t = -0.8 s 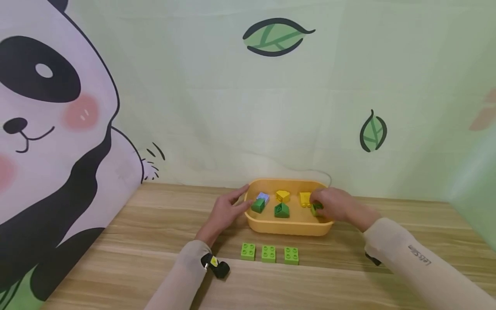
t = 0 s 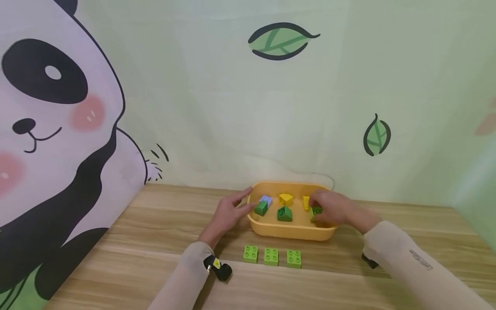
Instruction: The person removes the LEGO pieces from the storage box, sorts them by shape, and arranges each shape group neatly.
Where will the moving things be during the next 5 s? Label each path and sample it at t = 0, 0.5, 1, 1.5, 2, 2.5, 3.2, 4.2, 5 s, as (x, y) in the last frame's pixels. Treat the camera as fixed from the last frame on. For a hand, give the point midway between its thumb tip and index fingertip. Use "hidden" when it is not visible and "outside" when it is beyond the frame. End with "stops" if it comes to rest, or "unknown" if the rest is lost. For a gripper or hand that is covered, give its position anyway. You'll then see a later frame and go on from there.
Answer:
light green square brick: (316, 211) (305, 204) (310, 209) (312, 224) (315, 238) (317, 246) (315, 255) (316, 259) (315, 260)
right hand: (303, 209) (297, 201) (299, 205) (306, 219) (308, 232) (310, 239) (308, 249) (310, 253) (309, 255)

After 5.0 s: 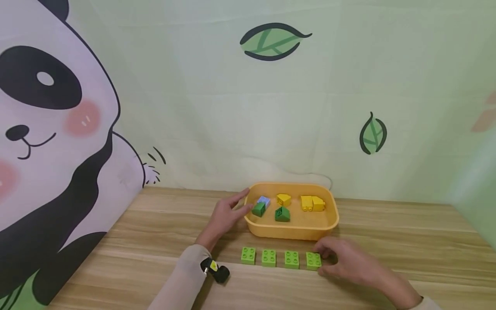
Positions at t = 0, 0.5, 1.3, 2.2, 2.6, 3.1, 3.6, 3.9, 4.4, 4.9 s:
right hand: (307, 255) (306, 255) (300, 225) (280, 198) (273, 194) (266, 194) (264, 196) (261, 198) (261, 200) (264, 206)

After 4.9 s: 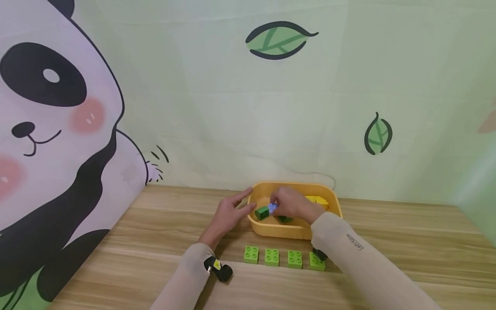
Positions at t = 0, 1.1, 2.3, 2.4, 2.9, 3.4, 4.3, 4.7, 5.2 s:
light blue square brick: (273, 208) (277, 198) (298, 226) (300, 228) (308, 235) (313, 239) (327, 250) (333, 254) (335, 261)
right hand: (266, 205) (270, 196) (289, 221) (291, 223) (297, 229) (302, 234) (315, 245) (320, 249) (323, 255)

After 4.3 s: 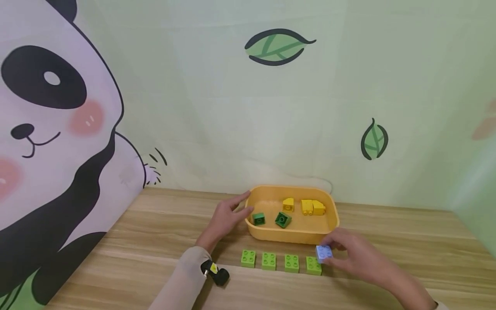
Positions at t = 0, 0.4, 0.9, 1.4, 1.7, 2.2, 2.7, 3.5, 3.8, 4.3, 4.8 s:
light blue square brick: (324, 253) (330, 258) (332, 265) stops
right hand: (312, 248) (317, 252) (320, 258) (321, 259) (320, 259) (321, 259) (319, 241) (299, 213) (294, 209) (286, 209) (279, 210)

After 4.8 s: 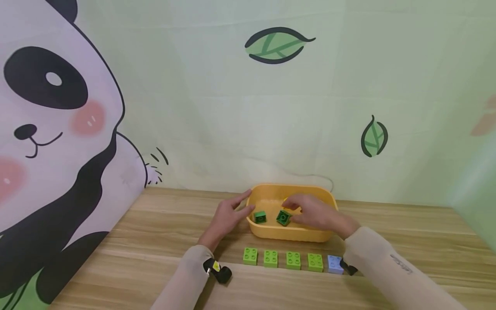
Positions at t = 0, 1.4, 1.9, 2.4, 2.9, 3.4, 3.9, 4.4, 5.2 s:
dark green curved brick: (284, 218) (283, 219) (285, 210) (288, 206) (285, 216) (277, 231) (263, 249) (253, 264) (249, 274)
right hand: (280, 208) (279, 213) (280, 208) (282, 203) (278, 211) (268, 227) (257, 241) (247, 255) (244, 263)

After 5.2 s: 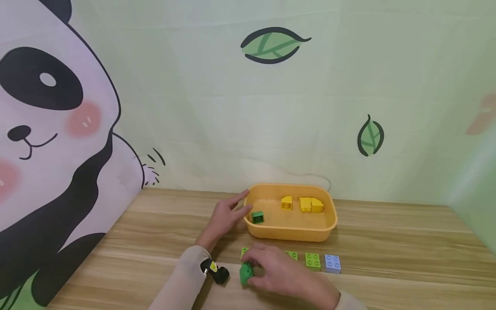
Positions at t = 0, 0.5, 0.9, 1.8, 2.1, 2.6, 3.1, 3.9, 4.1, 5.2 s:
right hand: (241, 264) (239, 266) (238, 267) (238, 264) (241, 249) (250, 222) (257, 211) (251, 208) (249, 208) (253, 212)

